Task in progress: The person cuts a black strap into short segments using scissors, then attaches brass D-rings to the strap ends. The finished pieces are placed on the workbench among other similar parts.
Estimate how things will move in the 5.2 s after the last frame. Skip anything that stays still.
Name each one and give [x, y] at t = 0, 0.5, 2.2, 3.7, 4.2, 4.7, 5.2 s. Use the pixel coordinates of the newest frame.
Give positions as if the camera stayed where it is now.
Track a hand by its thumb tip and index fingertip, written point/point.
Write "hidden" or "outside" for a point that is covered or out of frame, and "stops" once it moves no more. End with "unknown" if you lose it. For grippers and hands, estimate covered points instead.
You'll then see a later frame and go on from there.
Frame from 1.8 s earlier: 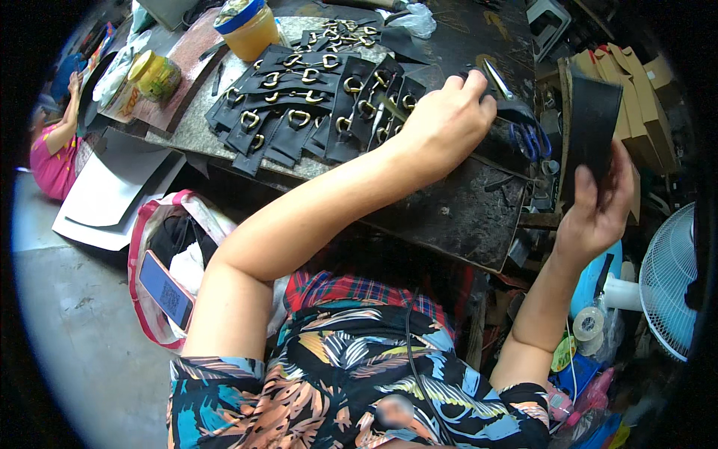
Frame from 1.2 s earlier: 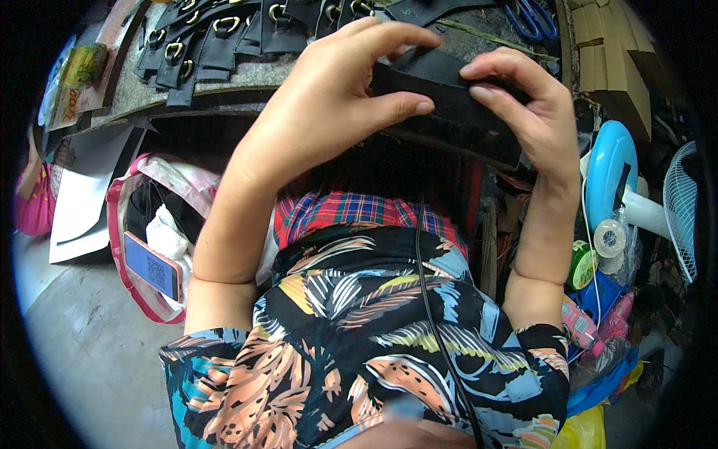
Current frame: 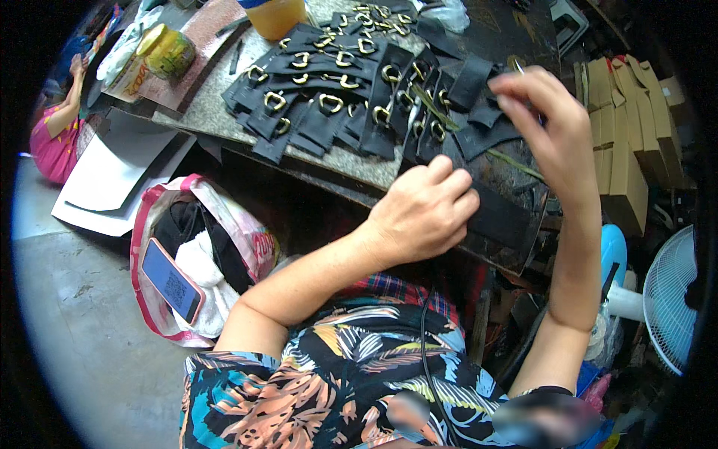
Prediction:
wide black leather strip: [491, 224] [491, 224] [491, 224] [493, 247] [505, 238] [495, 246] [490, 235]
brass horsebit buckle with black straps: hidden [365, 19] hidden [479, 166] stops
left hand: [457, 222]/[469, 201] [460, 223]/[470, 204] [457, 212]/[468, 196] [444, 238]/[467, 223] [473, 250]/[478, 222] [459, 245]/[472, 201] [449, 226]/[461, 194]
right hand: [506, 103]/[503, 89] [377, 23]/[367, 22] unknown

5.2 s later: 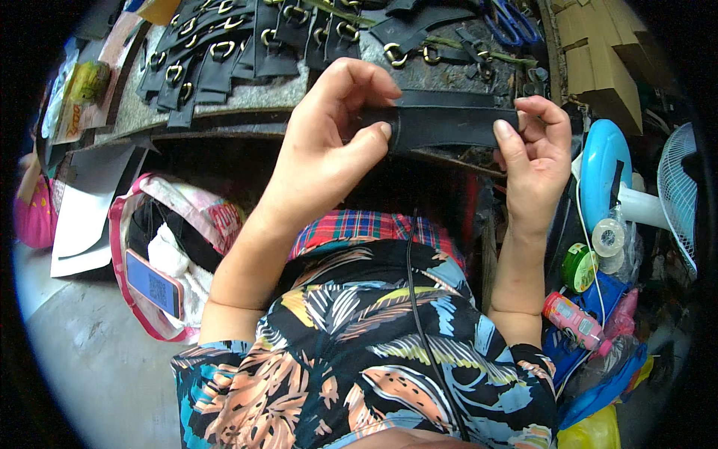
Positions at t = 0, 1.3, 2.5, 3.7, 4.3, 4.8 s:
wide black leather strip: [447, 127] [435, 91] stops
brass horsebit buckle with black straps: [411, 54] [424, 34] [438, 95] [443, 97] [402, 94] [403, 99]
left hand: [389, 129]/[392, 87] [370, 71]/[371, 40] [388, 106]/[394, 86] [357, 107]/[368, 77] [372, 106]/[366, 85] [385, 97]/[390, 104]
right hand: [496, 119]/[515, 96] [460, 31]/[462, 26] [482, 114]/[484, 99] [482, 97]/[492, 91] [421, 106]/[430, 90] [416, 108]/[421, 98]

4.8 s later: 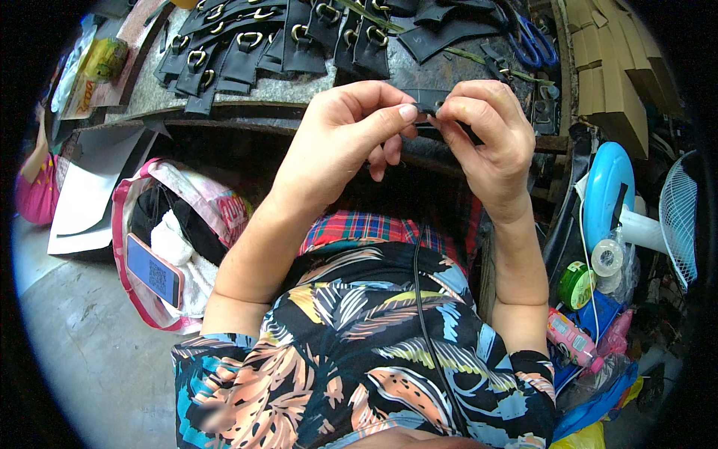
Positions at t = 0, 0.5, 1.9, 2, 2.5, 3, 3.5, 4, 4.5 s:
brass horsebit buckle with black straps: [430, 109] [433, 116] [454, 108] [453, 108] [455, 107] [454, 105] [450, 106] [452, 116] [455, 111]
blue-handled scissors: [530, 38] [530, 38] [568, 97] [558, 126] [495, 198] [477, 202] [548, 156] [550, 112] [545, 104]
black leather scrap with brown-edged underside: hidden hidden [534, 45] [511, 73] [480, 64] stops
left hand: [412, 105]/[414, 112] [419, 124]/[420, 123] [423, 114]/[428, 112] [421, 111]/[426, 110] [413, 105]/[420, 106] [410, 109]/[420, 109] [407, 113]/[411, 111] [374, 114]/[371, 103] [381, 102]/[379, 87]
right hand: [438, 118]/[446, 110] [431, 137]/[446, 127] [560, 127]/[556, 105] [547, 166]/[545, 142] [549, 250]/[488, 246] [520, 244]/[476, 258] [508, 181]/[532, 168] [503, 139]/[523, 116] [506, 132]/[521, 107]

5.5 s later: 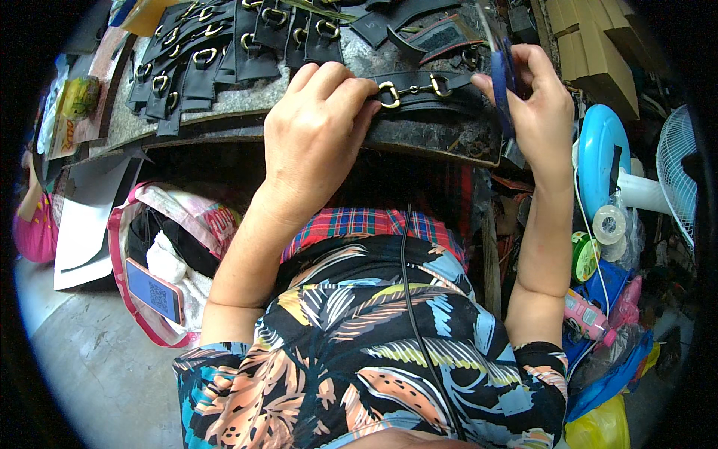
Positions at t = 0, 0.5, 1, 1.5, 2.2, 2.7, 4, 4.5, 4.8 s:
brass horsebit buckle with black straps: [413, 90] [411, 86] [416, 88] [422, 97] [410, 90] [474, 86] [465, 48] [459, 46] [457, 51]
blue-handled scissors: [499, 65] [469, 34] [476, 30] [476, 30] [476, 30] [476, 30] [487, 33] [502, 142] [499, 147]
left hand: [370, 105]/[369, 91] [388, 112]/[377, 82] [385, 110]/[382, 80] [393, 121]/[392, 87] [366, 96]/[374, 78] [454, 92]/[460, 75] [441, 64]/[440, 60] [437, 63]/[436, 63] [438, 69]/[438, 68]
right hand: [481, 73]/[497, 55] [482, 33]/[485, 19] [470, 94]/[472, 79] [472, 117]/[471, 104] [471, 99]/[467, 82] [479, 91]/[482, 62] [495, 64]/[492, 45] [494, 200]/[521, 166] [496, 199]/[515, 176]

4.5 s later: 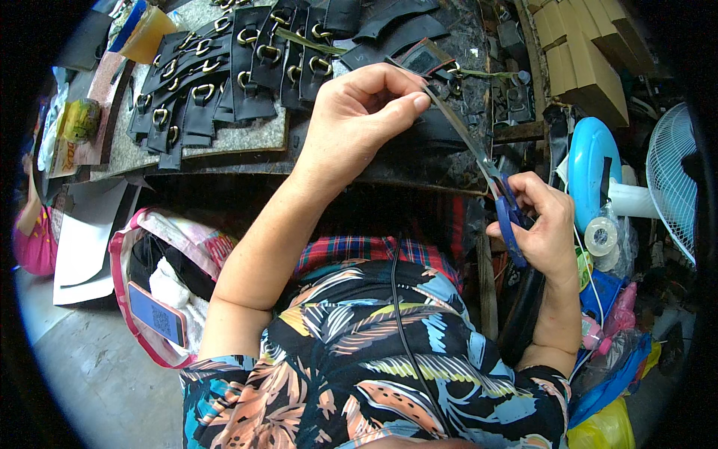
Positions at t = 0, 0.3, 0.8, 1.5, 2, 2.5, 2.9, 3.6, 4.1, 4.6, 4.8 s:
wide black leather strip: [432, 119] [432, 119] [432, 119] [432, 119] [406, 131] [407, 131] [406, 132] [409, 136] [402, 97] [394, 98] [394, 98]
wide black leather strip: [429, 139] [429, 139] [429, 139] [429, 139] [429, 139] [429, 139] [429, 139] [429, 139] [429, 139] [410, 136] [415, 133]
brass horsebit buckle with black straps: [447, 79] [445, 84] [445, 80] [409, 127] [410, 133] [410, 133] [411, 136] [410, 137] [404, 97] [395, 98] [395, 98]
blue-handled scissors: [489, 171] [486, 176] [478, 57] [459, 45] stops
black leather scrap with brown-edged underside: [422, 58] [422, 58] [422, 58] [422, 58] [422, 58] [398, 31] stops
left hand: [425, 101]/[424, 99] [426, 107]/[426, 104] [424, 108]/[426, 84] [356, 119]/[364, 98] [373, 153]/[368, 116] [362, 77]/[368, 59] [363, 165]/[360, 112] [359, 157]/[364, 119] [359, 120]/[363, 81] [375, 166]/[375, 117] [390, 158]/[391, 109]
right hand: [482, 226]/[508, 191] [484, 225]/[503, 201] [480, 60]/[491, 59] [453, 119]/[466, 118] [436, 144]/[444, 118] [425, 45]/[415, 33] [451, 128]/[448, 92] [452, 154]/[450, 114] [445, 113]/[442, 79] [451, 162]/[457, 119] [457, 150]/[457, 123]

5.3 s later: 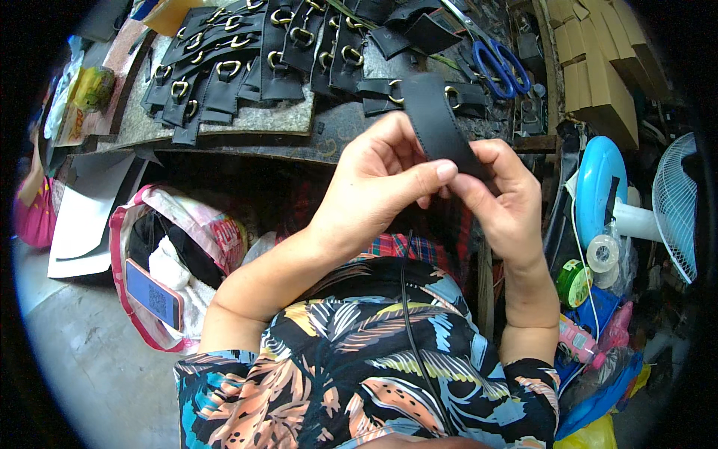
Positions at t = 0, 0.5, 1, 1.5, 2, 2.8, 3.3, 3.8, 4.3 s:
wide black leather strip: [440, 129] [426, 137] [405, 131] [433, 150] [418, 143] [430, 137] [427, 128] stops
brass horsebit buckle with black straps: hidden hidden hidden hidden hidden [515, 32] [474, 161] [459, 192] [449, 193]
left hand: [446, 155]/[433, 125] [380, 140]/[382, 126] [370, 140]/[372, 104] [401, 153]/[408, 127] [386, 145]/[384, 117] [402, 151]/[387, 112] [459, 186]/[459, 163] [445, 191]/[443, 193] [433, 190]/[431, 190]
right hand: [454, 180]/[452, 156] [468, 112]/[479, 101] [446, 125]/[452, 113] [453, 147]/[457, 140] [444, 136]/[455, 117] [510, 29]/[503, 25] [519, 147]/[515, 140] [478, 176]/[472, 158] [468, 196]/[468, 176]

